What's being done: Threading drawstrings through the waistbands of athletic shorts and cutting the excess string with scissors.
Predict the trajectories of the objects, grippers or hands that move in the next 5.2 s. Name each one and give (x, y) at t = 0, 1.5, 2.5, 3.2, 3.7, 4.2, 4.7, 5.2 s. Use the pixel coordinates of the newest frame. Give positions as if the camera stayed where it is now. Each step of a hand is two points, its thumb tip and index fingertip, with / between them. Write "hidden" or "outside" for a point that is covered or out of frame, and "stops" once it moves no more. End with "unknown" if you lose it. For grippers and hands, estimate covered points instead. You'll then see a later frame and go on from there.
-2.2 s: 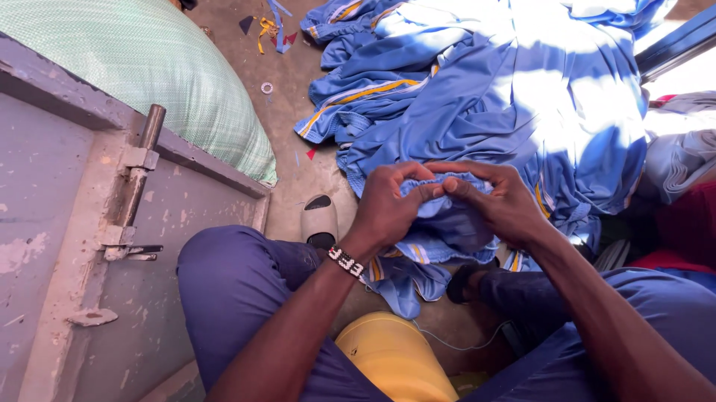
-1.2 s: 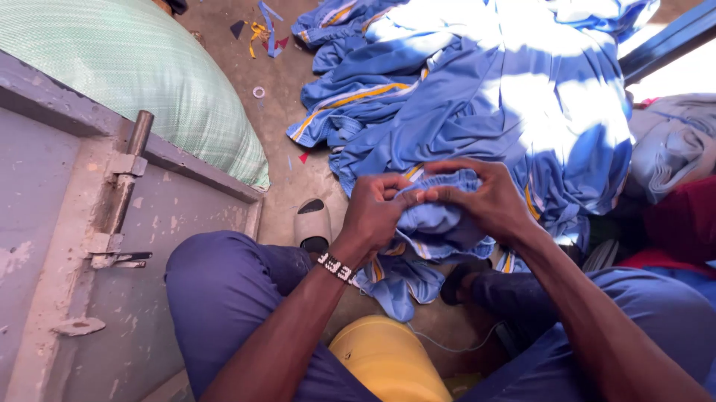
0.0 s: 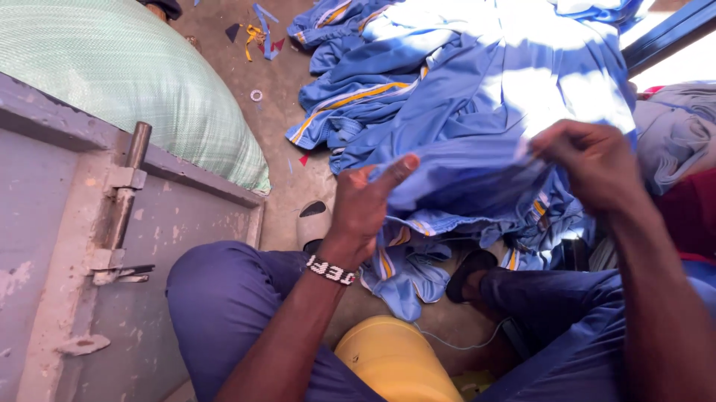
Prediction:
blue athletic shorts with yellow and white stripes: (447, 199) (435, 202) (431, 214) (447, 204) (439, 214) (433, 202) (436, 213) (440, 209)
long light blue drawstring cord: (459, 347) (434, 318) (427, 323) (440, 318) (448, 319) (450, 319) (443, 317) (444, 322)
left hand: (418, 161)/(386, 174) (401, 169)/(412, 163) (454, 178)/(433, 198) (408, 167)/(399, 189) (443, 176)/(444, 188) (389, 163)/(400, 155) (420, 181)/(425, 160) (439, 165)/(437, 176)
right hand: (521, 150)/(523, 156) (471, 141)/(468, 138) (469, 125)/(433, 160) (519, 172)/(515, 162) (459, 179)/(471, 174) (479, 140)/(482, 138) (432, 182)/(432, 157) (456, 147)/(473, 149)

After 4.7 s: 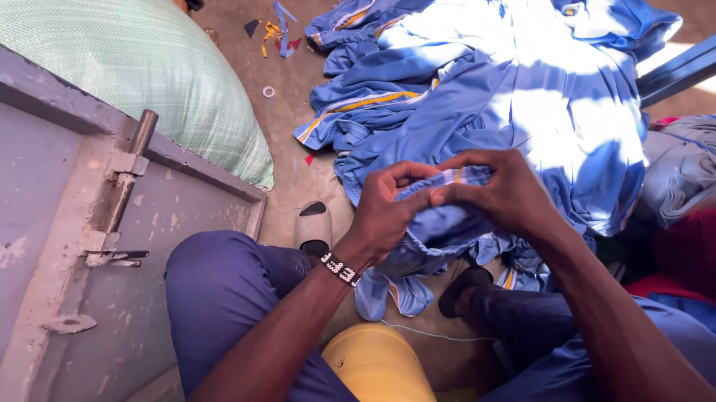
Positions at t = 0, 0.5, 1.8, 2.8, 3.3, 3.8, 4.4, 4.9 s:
blue athletic shorts with yellow and white stripes: (439, 229) (443, 225) (453, 235) (440, 279) (436, 255) (445, 264) (440, 267) (437, 267)
long light blue drawstring cord: (436, 334) (437, 339) (440, 379) outside (429, 395) (432, 393) (423, 378) (422, 369)
left hand: (425, 195)/(431, 175) (445, 181)/(443, 192) (489, 249)/(447, 282) (430, 232)/(424, 227) (393, 229)/(405, 217) (426, 233)/(417, 237) (436, 245)/(434, 250) (438, 239)/(435, 243)
right hand: (436, 198)/(439, 173) (463, 165)/(480, 168) (471, 190)/(462, 165) (438, 221)/(448, 201) (483, 190)/(488, 187) (468, 205)/(477, 205) (473, 210)/(468, 208) (472, 210)/(465, 211)

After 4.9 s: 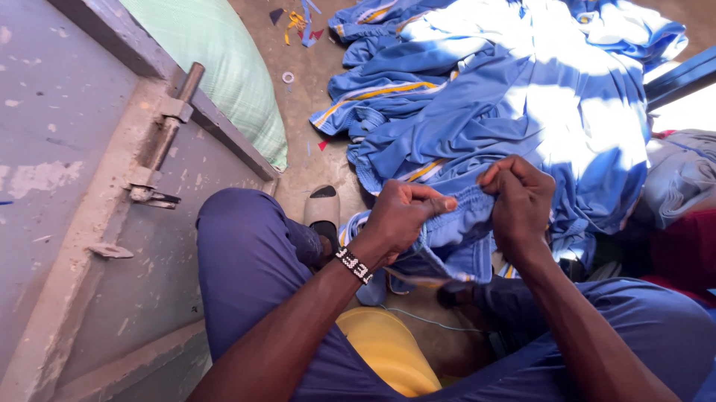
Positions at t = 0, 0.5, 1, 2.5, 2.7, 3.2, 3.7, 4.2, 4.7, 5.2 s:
blue athletic shorts with yellow and white stripes: (450, 234) (439, 236) (374, 232) (364, 192) (334, 213) (462, 226) (485, 228) (467, 215) (473, 218) (458, 241)
long light blue drawstring cord: (432, 322) (436, 317) (441, 317) (484, 208) (406, 248) (439, 319) (439, 319) (419, 175) (426, 167) hidden
left hand: (454, 207)/(450, 211) (447, 166)/(443, 175) (434, 142)/(426, 126) (327, 120)/(299, 144) (299, 116)/(289, 132) (441, 200)/(458, 177) (444, 199)/(457, 181) (411, 146)/(420, 147) (407, 135)/(412, 104) (461, 224)/(453, 177)
right hand: (487, 183)/(480, 184) (453, 199)/(453, 192) (445, 146)/(436, 150) (540, 184)/(552, 206) (612, 174)/(611, 190) (476, 199)/(518, 182) (536, 186)/(573, 174) (517, 188)/(574, 180) (529, 172)/(611, 166) (492, 218)/(559, 199)

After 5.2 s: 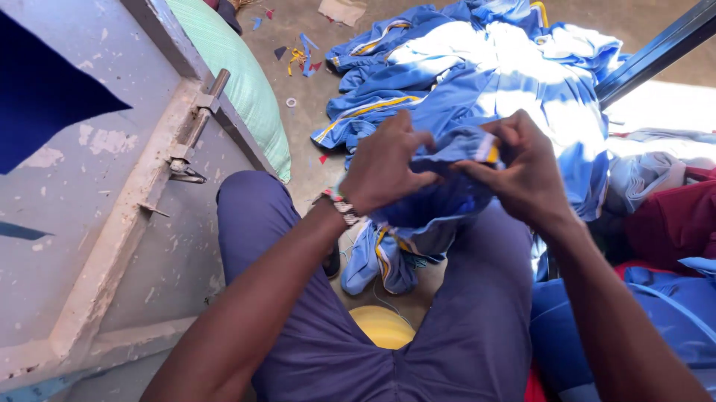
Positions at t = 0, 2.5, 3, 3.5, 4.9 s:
blue athletic shorts with yellow and white stripes: (436, 190) (561, 263) (490, 233) (470, 229) (479, 238)
long light blue drawstring cord: hidden (511, 235) (378, 239) (397, 248) (395, 246)
large black-handled scissors: hidden outside outside outside (563, 232)
left hand: (438, 178)/(429, 141) (557, 211)/(551, 213) (513, 228)/(459, 226) (583, 229)/(562, 237) (391, 244)/(390, 261)
right hand: (459, 163)/(506, 142) outside unknown

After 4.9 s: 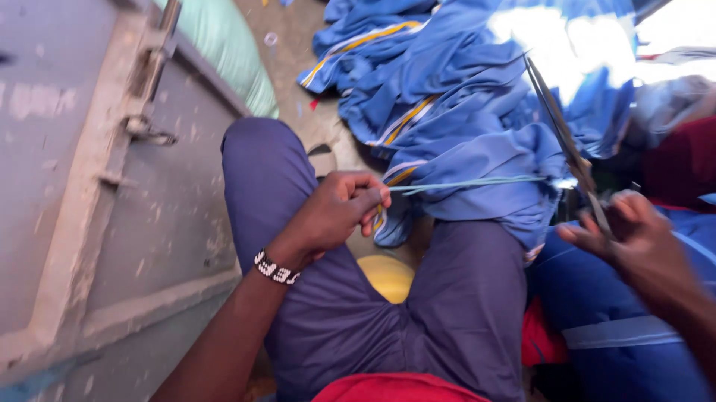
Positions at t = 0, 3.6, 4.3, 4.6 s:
long light blue drawstring cord: (392, 192) hidden (429, 178) (412, 166)
large black-handled scissors: (576, 165) outside hidden hidden

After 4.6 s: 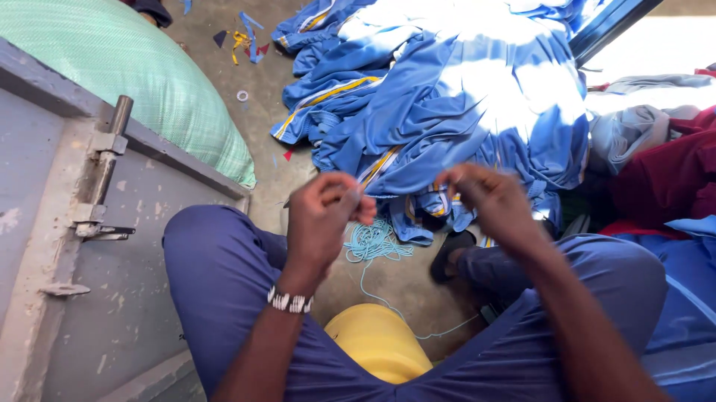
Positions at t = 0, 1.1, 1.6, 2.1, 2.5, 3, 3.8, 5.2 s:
long light blue drawstring cord: (373, 242) (376, 233) (378, 238) (379, 236) (378, 235) (378, 236) (378, 238) (354, 230)
long metal threading needle: (391, 234) (412, 202) (412, 206) (408, 212) (397, 208) (402, 196) (402, 173) hidden
left hand: (361, 187)/(359, 186) (411, 163)/(405, 167) (416, 168)/(410, 170) (416, 173)/(409, 176) (411, 175)/(405, 176) (412, 173)/(408, 176) (399, 157)/(404, 159) (413, 190)/(402, 163)
right hand: (447, 174)/(437, 186) (397, 148)/(400, 147) (407, 155)/(408, 157) (403, 160)/(405, 163) (400, 161)/(397, 158) (408, 162)/(411, 166) (407, 164)/(409, 156) (405, 174)/(418, 154)

